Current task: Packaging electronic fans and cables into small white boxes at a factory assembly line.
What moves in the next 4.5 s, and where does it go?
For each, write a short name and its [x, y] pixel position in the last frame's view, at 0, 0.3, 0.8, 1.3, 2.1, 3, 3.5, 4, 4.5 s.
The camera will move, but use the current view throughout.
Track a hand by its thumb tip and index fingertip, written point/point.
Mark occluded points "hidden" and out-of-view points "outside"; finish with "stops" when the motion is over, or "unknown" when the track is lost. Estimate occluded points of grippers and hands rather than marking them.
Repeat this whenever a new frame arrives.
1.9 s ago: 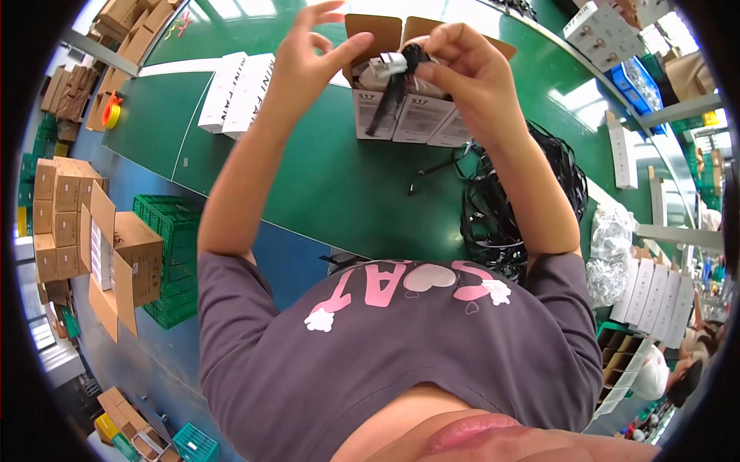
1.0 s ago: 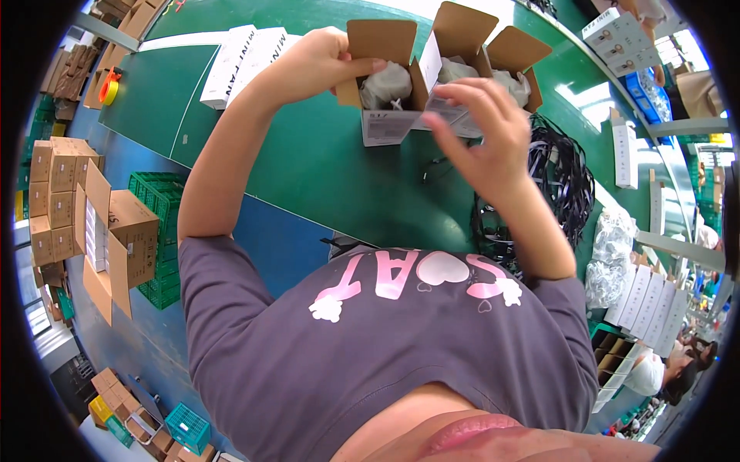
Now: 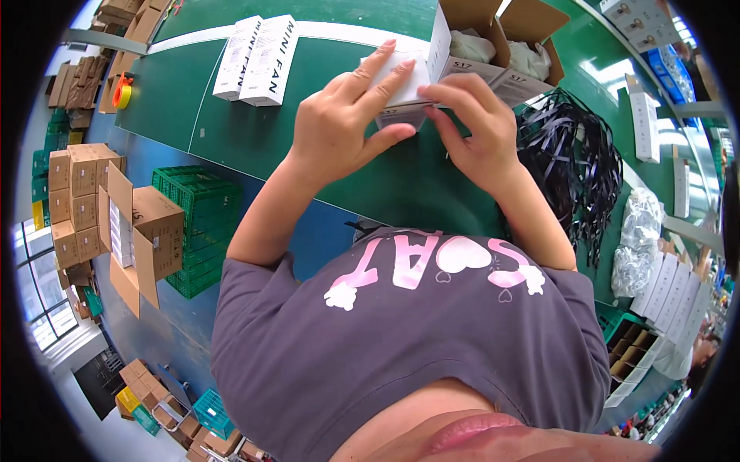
white mini fan box: [400, 90] [379, 84] [269, 63] [268, 71] stops
black lanyard: hidden hidden [528, 84] [566, 109] [675, 229] [529, 208] [566, 160] [537, 177] [524, 171]
coiled white cable: hidden hidden hidden hidden hidden [634, 248] [633, 211] [519, 195] [500, 189]
left hand: [404, 119]/[402, 68] [400, 113]/[336, 67] [277, 73]/[242, 56] unknown
right hand: [430, 113]/[422, 87] [429, 130]/[416, 113] [539, 74]/[536, 68] unknown

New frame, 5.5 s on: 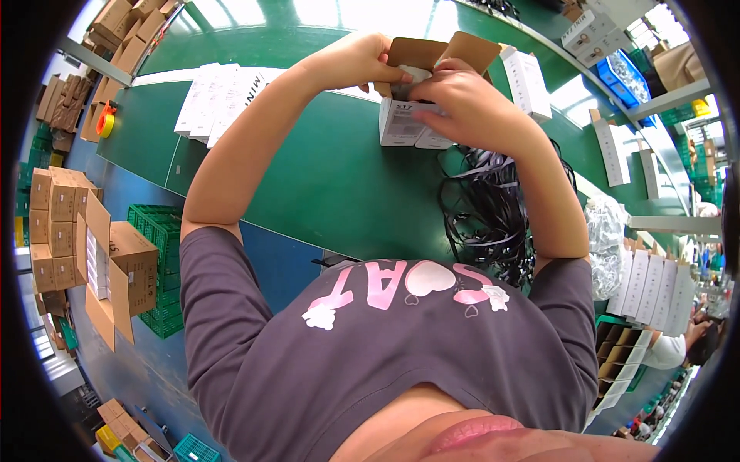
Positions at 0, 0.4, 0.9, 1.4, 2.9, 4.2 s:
white mini fan box: [401, 110] [385, 123] [389, 126] [377, 126] [245, 99] [245, 99]
black lanyard: hidden hidden hidden hidden [639, 189] [522, 168]
left hand: [405, 82]/[392, 80] [374, 88]/[378, 90] [388, 127]/[394, 107] [396, 147]/[366, 99] [636, 212]/[634, 203] [499, 192]/[511, 184]
right hand: [434, 108]/[419, 93] [422, 152]/[420, 127] [416, 145]/[419, 108] [413, 147]/[408, 129] unknown

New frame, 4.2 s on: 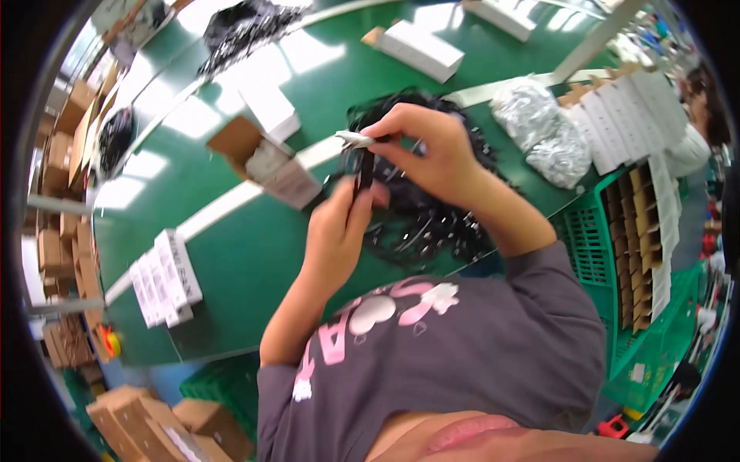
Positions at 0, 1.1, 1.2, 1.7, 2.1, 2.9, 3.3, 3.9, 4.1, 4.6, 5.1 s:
white mini fan box: [274, 167] [274, 167] [277, 180] [277, 185] [274, 186] [274, 180] [275, 176] [242, 184] [182, 233] [176, 286] [176, 286]
white mini fan box: [269, 106] [269, 106] [269, 106] [269, 106] [269, 106] [269, 106] [269, 106] [269, 106] [269, 106] [186, 157] [227, 133]
white mini fan box: [416, 50] [416, 50] [416, 50] [416, 50] [416, 50] [416, 50] [416, 50] [416, 50] [416, 50] [275, 102] [261, 122]
white mini fan box: [501, 16] [501, 16] [501, 16] [501, 16] [501, 16] [501, 16] [501, 16] [501, 16] [501, 16] [501, 16] [433, 26]
black lanyard: [365, 167] [270, 142] [256, 149] [272, 162] hidden hidden hidden hidden hidden hidden hidden
coiled white cable: [355, 140] [250, 147] [238, 154] [268, 149] hidden hidden hidden hidden hidden hidden hidden
left hand: [368, 203]/[375, 185] [244, 150]/[229, 133] [247, 147]/[234, 127] [260, 164]/[260, 163] [269, 158]/[259, 162] [278, 181]/[267, 159] [286, 178]/[272, 159] [288, 182]/[228, 181] [207, 244]/[168, 235] [200, 156]/[168, 158] [245, 146]/[219, 138]
right hand: [384, 149]/[373, 136] [286, 155]/[279, 136] [272, 151]/[261, 132] [302, 158]/[291, 156] [290, 170]/[278, 164] [311, 167]/[291, 145] [307, 167]/[288, 141] [280, 209]/[260, 195] [325, 139]/[314, 117] [281, 112]/[295, 90] [445, 34]/[463, 24]

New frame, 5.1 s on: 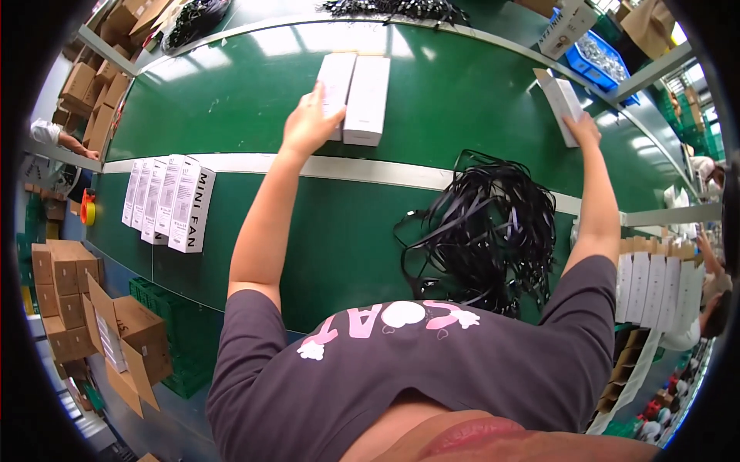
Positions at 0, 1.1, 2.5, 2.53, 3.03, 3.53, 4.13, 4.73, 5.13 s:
white mini fan box: [333, 92] [240, 197] [251, 215] stops
white mini fan box: [367, 98] [296, 196] [307, 226] stops
white mini fan box: [563, 110] [349, 208] [446, 185] stops
black lanyard: hidden hidden [506, 239] [504, 239] [473, 214] [594, 260] [487, 267] [473, 242] [446, 263]
coiled white cable: hidden hidden hidden hidden hidden hidden [577, 255] [470, 285] [433, 259]
left hand: [338, 112]/[315, 86] [308, 233]/[255, 209] [461, 241]/[459, 233] [463, 239]/[460, 231] [519, 128]/[527, 99] [601, 291]/[598, 274] [472, 305]/[445, 295] [458, 263]/[475, 229] [426, 286]/[422, 285]
right hand: [563, 119]/[581, 119] [381, 232]/[372, 195] [532, 258]/[529, 251] [530, 253]/[526, 245] [628, 189]/[621, 156] unknown

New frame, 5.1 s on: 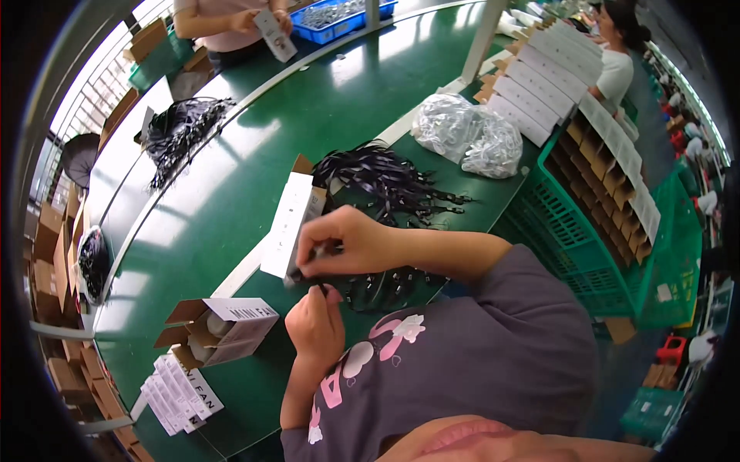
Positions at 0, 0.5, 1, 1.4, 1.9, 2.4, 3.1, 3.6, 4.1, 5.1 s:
white mini fan box: [206, 345] [206, 345] [232, 332] [228, 340] [232, 349] [234, 345] [232, 356] [239, 357] [239, 361] [232, 367]
black lanyard: [314, 268] [274, 324] [188, 348] hidden hidden hidden hidden hidden hidden hidden
coiled white cable: [296, 275] [265, 331] [178, 351] hidden hidden hidden hidden hidden hidden hidden
left hand: [323, 294]/[324, 295] [262, 336]/[251, 326] [199, 334]/[198, 325] [206, 336]/[205, 342] [202, 356]/[192, 333] [230, 359]/[213, 347] [264, 352]/[227, 359] [255, 360]/[210, 368] [241, 366]/[233, 353] [234, 388]/[230, 370]
right hand: [353, 297]/[346, 295] [287, 316]/[276, 314] [181, 335]/[172, 332] [222, 340]/[204, 339] [254, 343]/[235, 346] [258, 335]/[231, 326] [257, 354]/[239, 361] [258, 346]/[243, 343] [258, 347]/[246, 344] [253, 364]/[234, 354]

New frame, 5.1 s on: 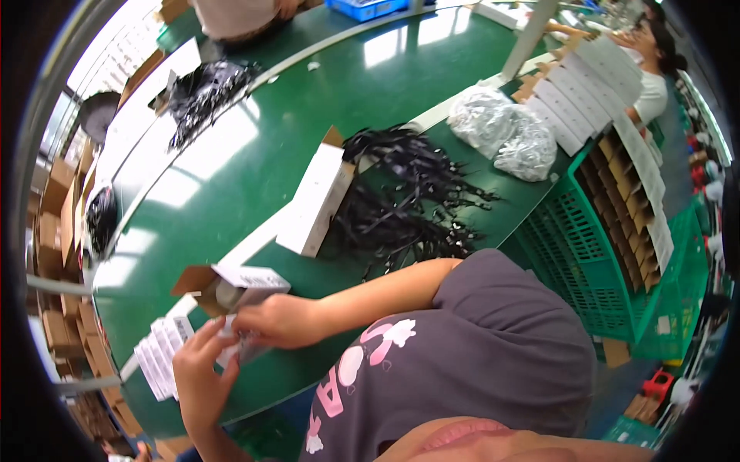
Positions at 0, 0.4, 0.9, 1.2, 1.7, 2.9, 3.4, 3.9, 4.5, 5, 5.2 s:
white mini fan box: [235, 341] [239, 336] [239, 335] [233, 339] [198, 340] [204, 340] stops
black lanyard: hidden hidden hidden hidden [353, 148] [406, 153] [411, 157] [319, 299] [344, 244] [341, 224] [340, 279]
coiled white cable: hidden hidden hidden hidden hidden hidden hidden [503, 118] [519, 121] [328, 222] [365, 277]
left hand: [235, 364]/[234, 344] [236, 362]/[236, 347] [238, 359]/[236, 339] [234, 358]/[194, 351] [198, 348]/[173, 342] [341, 154]/[214, 60] [301, 218]/[324, 222] [291, 297]/[296, 316] [344, 255]/[335, 224] [341, 256]/[345, 232] [326, 272]/[333, 271]
right hand: [257, 339]/[239, 328] [260, 341]/[235, 321] [258, 337]/[231, 319] [262, 343]/[236, 340] [364, 144]/[350, 135] unknown

